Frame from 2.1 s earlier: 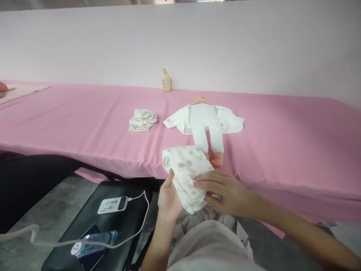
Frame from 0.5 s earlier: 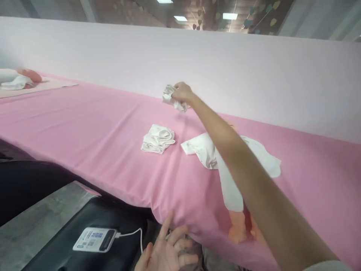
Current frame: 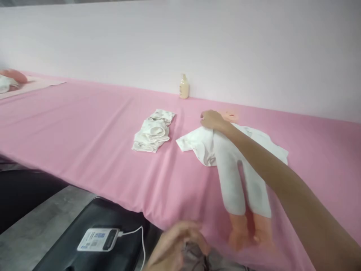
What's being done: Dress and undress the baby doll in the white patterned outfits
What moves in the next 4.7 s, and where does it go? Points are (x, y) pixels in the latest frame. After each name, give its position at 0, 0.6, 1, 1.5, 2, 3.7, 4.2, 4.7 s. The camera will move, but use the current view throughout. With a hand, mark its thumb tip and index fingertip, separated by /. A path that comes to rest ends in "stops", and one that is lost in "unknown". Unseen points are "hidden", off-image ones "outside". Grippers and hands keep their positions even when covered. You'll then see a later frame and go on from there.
baby doll with white body: (232, 152) (243, 153) (249, 154) (253, 158) (260, 158) (245, 128) (200, 101) (192, 110)
white baby shirt with green print: (203, 145) (255, 148) (255, 147) (255, 150) stops

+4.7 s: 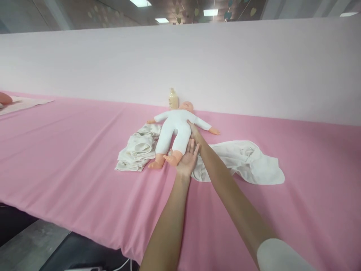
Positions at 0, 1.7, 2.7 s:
baby doll with white body: (177, 125) (184, 134) (184, 134)
white baby shirt with green print: (238, 161) hidden outside
left hand: (186, 147)/(188, 137) outside outside

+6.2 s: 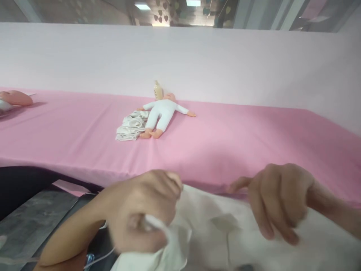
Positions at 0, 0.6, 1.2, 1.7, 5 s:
white baby shirt with green print: (217, 233) (196, 188) (191, 178) (195, 182) (188, 191)
left hand: (171, 229)/(147, 228) (185, 166)/(176, 170) (188, 156)/(177, 162) (186, 164)/(183, 147) (186, 200)/(194, 189)
right hand: (255, 223)/(259, 223) (217, 168)/(223, 176) (206, 153)/(206, 160) (195, 175)/(193, 153) (194, 168)/(183, 179)

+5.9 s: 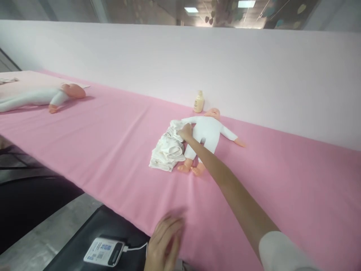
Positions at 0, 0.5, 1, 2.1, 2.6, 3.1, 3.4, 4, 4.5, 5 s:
white baby shirt with pastel print: (168, 149) (168, 147) (274, 199) (356, 262) outside outside hidden hidden hidden hidden
white baby pants with pastel print: (162, 163) (159, 160) (262, 224) outside outside outside stops
left hand: (177, 234)/(183, 223) (175, 242)/(185, 238) (177, 235)/(182, 223) (180, 137)/(181, 131) (192, 139)/(190, 127) (280, 196)/(281, 178) outside (336, 192)/(313, 199) (322, 185)/(307, 194) (284, 165)/(273, 164)
right hand: (177, 128)/(183, 121) (164, 160)/(159, 154) (294, 209)/(281, 184) outside/(347, 269) outside outside outside (327, 196)/(319, 186) (321, 198)/(305, 178) outside/(356, 196)

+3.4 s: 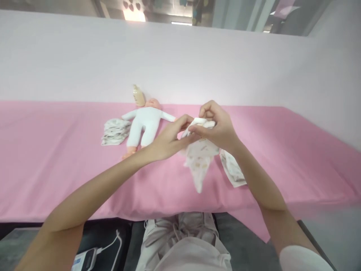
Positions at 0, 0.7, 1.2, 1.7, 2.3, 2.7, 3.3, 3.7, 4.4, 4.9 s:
baby doll with white body: (146, 121) (146, 121) (146, 121) (146, 121) (146, 121) (146, 121) (146, 121) (146, 120) (157, 107) (185, 134)
white baby shirt with pastel print: (200, 151) (163, 150) (164, 161) (161, 160) (172, 154) (185, 145) (182, 133) (179, 129) stops
left hand: (200, 136)/(197, 129) (169, 126)/(169, 135) (171, 126)/(170, 134) (155, 123)/(154, 125) (131, 123)/(143, 120) (153, 128)/(140, 132) (161, 124)/(160, 123) (149, 115)/(140, 113) (155, 104)/(144, 95) (184, 133)/(181, 125)
right hand: (190, 123)/(199, 119) (173, 131)/(176, 128) (170, 133)/(172, 127) (201, 130)/(194, 127) (218, 139)/(237, 141) (223, 131)/(223, 133) (205, 124)/(207, 126) (179, 120)/(177, 119) (166, 101)/(166, 103) (194, 129)/(193, 129)

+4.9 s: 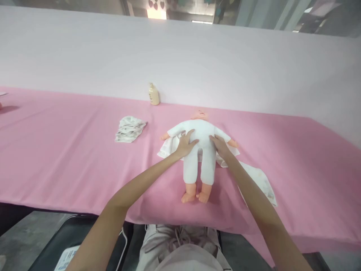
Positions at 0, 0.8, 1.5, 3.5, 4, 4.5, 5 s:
white baby shirt with pastel print: (172, 148) (172, 148) (178, 149) hidden (176, 141) (177, 138) (189, 139)
left hand: (198, 140)/(195, 130) (194, 144)/(189, 136) (177, 136)/(174, 130) unknown
right hand: (209, 136)/(207, 136) (180, 135)/(177, 129) (182, 126)/(179, 116) (208, 125)/(207, 130) (203, 126)/(201, 128) (205, 128)/(204, 131) (216, 134)/(218, 138)

